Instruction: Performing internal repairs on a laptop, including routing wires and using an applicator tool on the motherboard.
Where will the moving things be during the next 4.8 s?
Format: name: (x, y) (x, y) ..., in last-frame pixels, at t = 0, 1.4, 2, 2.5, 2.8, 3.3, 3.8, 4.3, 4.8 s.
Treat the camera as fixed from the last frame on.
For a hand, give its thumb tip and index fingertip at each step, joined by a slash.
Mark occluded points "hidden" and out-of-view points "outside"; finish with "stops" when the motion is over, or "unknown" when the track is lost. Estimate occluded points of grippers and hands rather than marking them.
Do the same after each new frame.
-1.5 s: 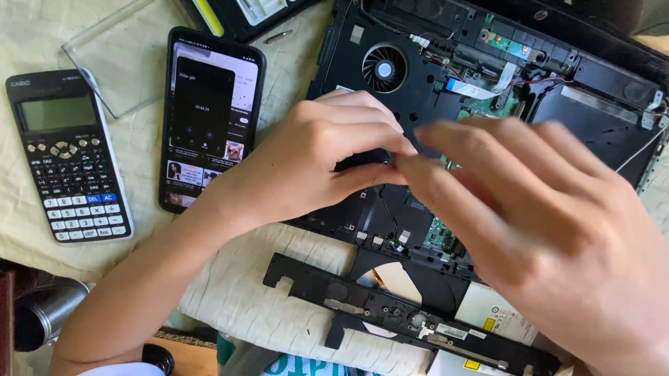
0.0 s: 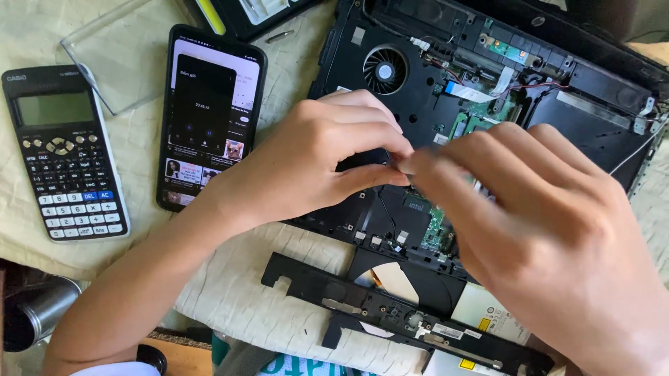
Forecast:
small white and blue screwdriver: (410, 173) (384, 142) (370, 143) (376, 140) (369, 143) (375, 141) (356, 145) (368, 145) (373, 144)
left hand: (410, 183)/(405, 162) (375, 158)/(372, 138) (378, 159)/(373, 140) (367, 155)/(373, 138) (366, 159)/(374, 134) (351, 158)/(372, 136) (359, 158)/(383, 127) (361, 159)/(371, 134) (359, 159)/(368, 138)
right hand: (453, 186)/(428, 173) (381, 127)/(410, 160) (397, 134)/(396, 137) (365, 125)/(404, 158) (391, 137)/(387, 132) (352, 138)/(419, 154) (385, 158)/(364, 138) (372, 147)/(385, 150) (354, 137)/(403, 165)

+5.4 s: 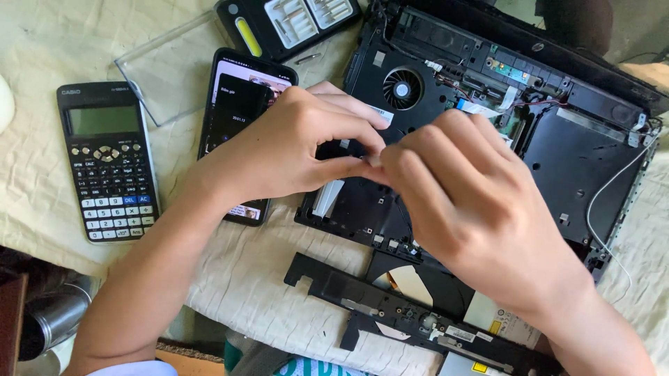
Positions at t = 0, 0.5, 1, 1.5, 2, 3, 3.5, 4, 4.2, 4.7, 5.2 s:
small white and blue screwdriver: (376, 161) (385, 155) (369, 161) (398, 184) (419, 201) (415, 126) (386, 120) (386, 135) (406, 130) (406, 133) (397, 136)
left hand: (375, 174)/(378, 153) (373, 171)/(375, 153) (373, 177)/(388, 150) (373, 174)/(393, 136) (379, 154)/(393, 136) (363, 133)/(390, 120) (363, 143)/(389, 132) (376, 146)/(383, 134) (377, 145)/(386, 137) (380, 152)/(398, 127) (378, 150)/(396, 131)
right hand: (376, 160)/(389, 167) (366, 142)/(413, 176) (381, 124)/(416, 175) (388, 159)/(383, 146) (426, 222)/(461, 181) (387, 121)/(403, 120) (380, 148)/(387, 145) (392, 110)/(440, 136) (390, 108)/(434, 157) (400, 119)/(424, 149) (375, 126)/(428, 140)

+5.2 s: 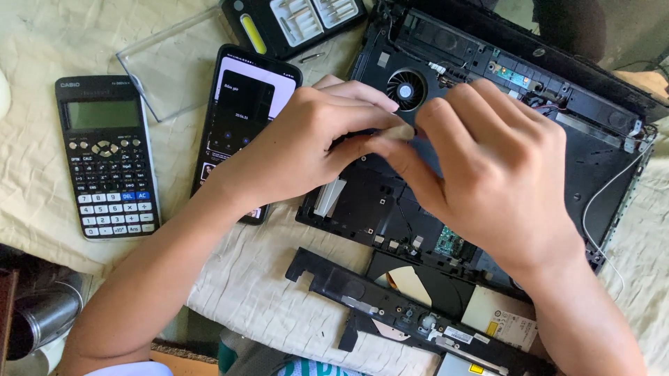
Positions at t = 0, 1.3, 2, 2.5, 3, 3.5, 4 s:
small white and blue screwdriver: (400, 133) (388, 137) (388, 142) (397, 139) (392, 132) (392, 133) (400, 132)
left hand: (382, 146)/(400, 128) (385, 150)/(396, 133) (382, 153)/(388, 142) (390, 152)/(406, 131) (388, 148)/(403, 121) (392, 136)/(399, 125) (381, 137)/(395, 126)
right hand: (379, 123)/(432, 138) (412, 134)/(404, 128) (416, 142)/(409, 141) (408, 133)/(425, 148) (412, 134)/(413, 131) (403, 129)/(403, 125) (392, 123)/(411, 113)

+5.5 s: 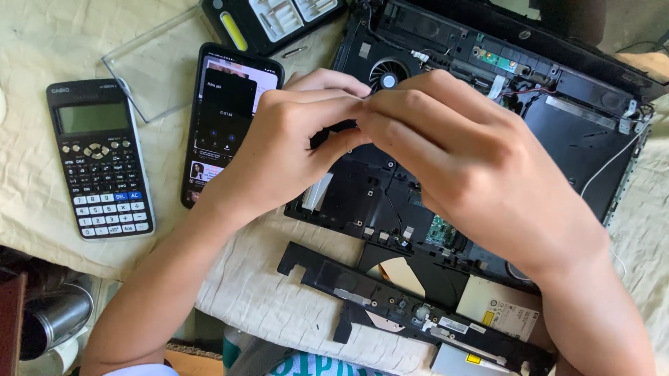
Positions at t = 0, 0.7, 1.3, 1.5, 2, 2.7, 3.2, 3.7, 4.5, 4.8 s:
small white and blue screwdriver: (362, 123) (366, 127) (368, 128) (366, 127) (353, 129) (369, 140) (365, 131) (383, 135) (371, 132) (360, 135)
left hand: (368, 139)/(380, 110) (365, 142)/(376, 110) (375, 137)/(370, 114) (380, 140)/(371, 114) (362, 134)/(362, 118) (375, 164)/(384, 122) (360, 132)/(378, 121) (373, 142)/(375, 126) (372, 149)/(372, 126) (366, 138)/(368, 142)
right hand: (404, 138)/(360, 109) (387, 127)/(362, 104) (399, 121)/(372, 117) (405, 128)/(372, 116) (355, 106)/(382, 128) (369, 139)/(370, 143) (387, 138)/(369, 109) (366, 107)/(402, 138) (368, 110)/(396, 141) (382, 136)/(374, 131)

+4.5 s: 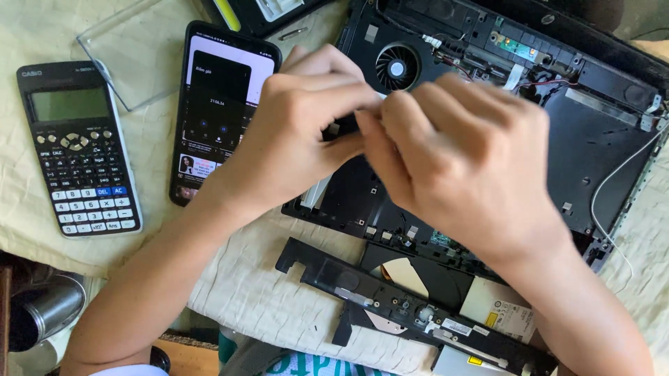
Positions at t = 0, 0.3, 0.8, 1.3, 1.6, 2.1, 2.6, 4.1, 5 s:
small white and blue screwdriver: (380, 121) (368, 124) (370, 120) (378, 116) (385, 114) (385, 138) (377, 143) (365, 151) (370, 158)
left hand: (381, 140)/(383, 114) (374, 127)/(376, 132) (383, 134)/(375, 113) (370, 119)/(379, 110) (367, 115)/(381, 108) (389, 155)/(380, 134) (377, 151)/(372, 139) (362, 157)/(365, 155) (355, 154)/(386, 150)
right hand: (377, 96)/(409, 132) (394, 126)/(386, 122) (397, 107)/(396, 115) (380, 95)/(400, 128) (385, 98)/(395, 123) (385, 127)/(406, 148) (372, 134)/(401, 151) (363, 152)/(392, 168) (401, 169)/(385, 157)

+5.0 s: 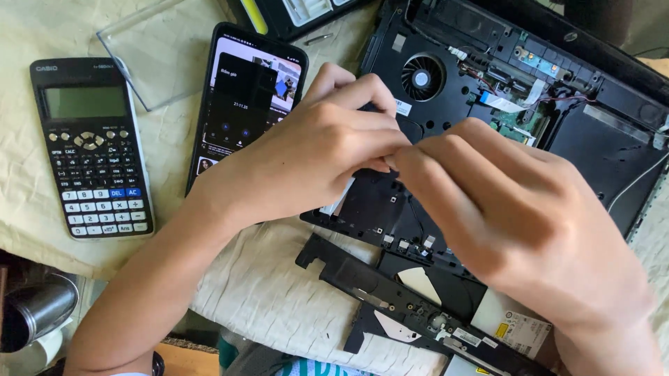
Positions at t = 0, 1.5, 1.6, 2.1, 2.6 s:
small white and blue screwdriver: (392, 163) (395, 163) (393, 165) (418, 161) (396, 160)
left hand: (374, 158)/(407, 156) (384, 154)/(401, 159) (374, 155)/(396, 162) (393, 165)/(402, 154) (384, 159)/(393, 163)
right hand: (425, 175)/(412, 163) (405, 166)/(422, 162) (430, 166)/(420, 164) (400, 133)/(446, 196) (427, 170)/(413, 157)

